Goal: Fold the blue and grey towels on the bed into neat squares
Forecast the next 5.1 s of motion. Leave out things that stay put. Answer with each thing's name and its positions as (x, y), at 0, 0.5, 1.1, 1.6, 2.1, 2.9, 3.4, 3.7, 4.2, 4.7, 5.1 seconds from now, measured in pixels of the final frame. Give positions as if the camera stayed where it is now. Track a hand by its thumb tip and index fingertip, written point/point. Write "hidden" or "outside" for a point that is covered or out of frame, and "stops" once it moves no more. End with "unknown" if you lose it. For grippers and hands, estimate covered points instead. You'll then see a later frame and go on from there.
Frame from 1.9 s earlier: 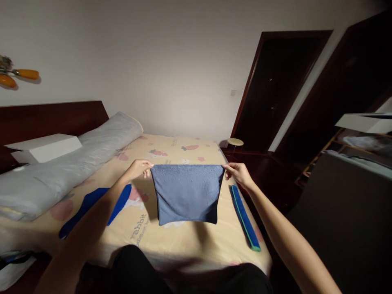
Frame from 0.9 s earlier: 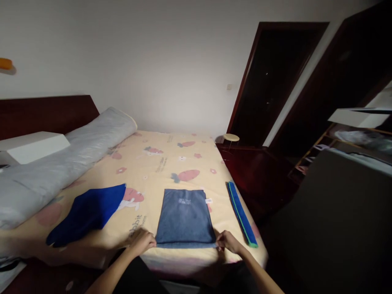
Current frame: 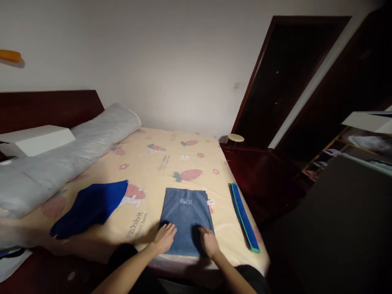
left hand: (172, 238)/(177, 232) (176, 243)/(178, 228) (171, 239)/(174, 225) (176, 236)/(181, 224) (170, 235)/(171, 222) (168, 230)/(169, 219) (179, 226)/(183, 216) (170, 216)/(172, 207) (178, 213)/(184, 204) (174, 199)/(173, 192) (174, 199)/(172, 192)
right hand: (203, 237)/(196, 230) (190, 243)/(190, 231) (198, 239)/(199, 226) (186, 236)/(184, 224) (200, 232)/(203, 223) (202, 230)/(201, 221) (185, 226)/(184, 217) (197, 217)/(197, 210) (184, 215)/(182, 208) (198, 200)/(201, 194) (199, 200)/(203, 195)

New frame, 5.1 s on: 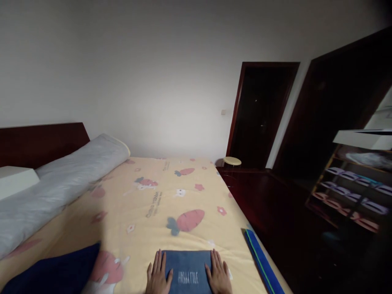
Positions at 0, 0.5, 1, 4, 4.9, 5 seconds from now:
grey-blue towel with white lettering: (188, 276) (188, 276) (188, 276) outside stops
left hand: (168, 268)/(165, 252) outside/(192, 289) outside outside outside outside
right hand: (205, 263)/(209, 251) outside/(186, 291) outside outside outside outside

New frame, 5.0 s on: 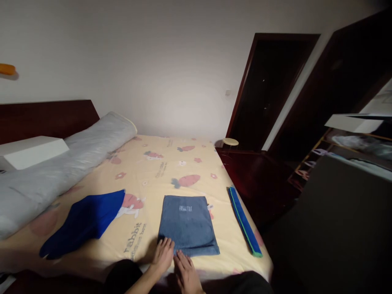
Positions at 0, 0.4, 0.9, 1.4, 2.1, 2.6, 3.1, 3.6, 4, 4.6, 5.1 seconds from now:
left hand: (170, 252)/(173, 243) (168, 259)/(171, 247) (168, 259)/(171, 245) (166, 260)/(176, 246) (160, 253)/(168, 247) (157, 253)/(161, 250) (159, 250)/(163, 238) (169, 252)/(176, 248) (162, 248)/(169, 244) (171, 249)/(177, 247) (170, 253)/(173, 245)
right hand: (181, 280)/(173, 256) (190, 275)/(180, 253) (215, 265)/(209, 251) (215, 264)/(207, 250) (216, 253)/(209, 251) (212, 250)/(208, 248) (213, 255)/(205, 246) (194, 262)/(186, 254) (202, 253)/(197, 244) (192, 257)/(186, 248) (205, 246)/(202, 245)

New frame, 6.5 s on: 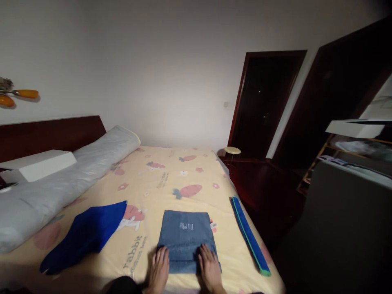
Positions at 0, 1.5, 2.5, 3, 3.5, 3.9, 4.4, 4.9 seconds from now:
left hand: (165, 261)/(170, 251) (162, 275)/(170, 261) (167, 264)/(171, 251) (167, 263)/(171, 251) (179, 261)/(183, 251) (165, 259)/(169, 246) (161, 241)/(165, 237) (157, 235)/(161, 231)
right hand: (199, 258)/(196, 249) (214, 273)/(207, 262) (211, 267)/(204, 256) (201, 262)/(199, 252) (188, 259)/(186, 249) (194, 255)/(192, 245) (179, 263)/(176, 253) (180, 264)/(177, 253)

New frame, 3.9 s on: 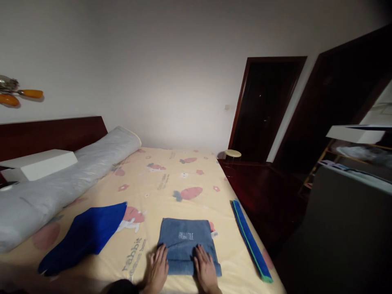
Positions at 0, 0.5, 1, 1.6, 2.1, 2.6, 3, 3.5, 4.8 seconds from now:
left hand: (165, 262)/(168, 249) (161, 244)/(165, 239) (157, 237)/(160, 234) (168, 254)/(170, 242) (170, 253)/(172, 241) (170, 265)/(174, 254) (158, 274)/(167, 263) (154, 269)/(167, 261) (157, 264)/(165, 257)
right hand: (194, 259)/(192, 249) (178, 267)/(176, 257) (179, 268)/(176, 257) (201, 252)/(202, 242) (199, 253)/(198, 243) (200, 275)/(193, 262) (213, 271)/(206, 266) (215, 272)/(209, 270) (219, 266)/(210, 261)

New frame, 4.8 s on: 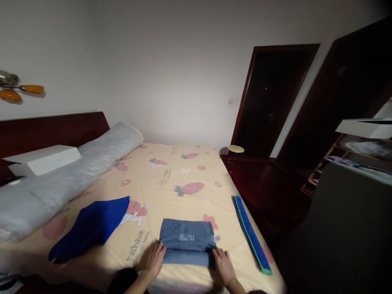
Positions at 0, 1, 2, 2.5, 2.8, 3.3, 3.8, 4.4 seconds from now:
left hand: (159, 256)/(167, 249) (181, 248)/(184, 239) (183, 246)/(183, 238) (181, 246)/(183, 242) (182, 246)/(183, 240) (176, 244)/(181, 234) (168, 251)/(170, 243) (166, 268)/(174, 255)
right hand: (220, 259)/(211, 253) (196, 249)/(193, 242) (194, 246)/(193, 241) (197, 242)/(195, 241) (184, 246)/(182, 244) (197, 242)/(193, 238) (211, 251)/(209, 247) (204, 267)/(199, 255)

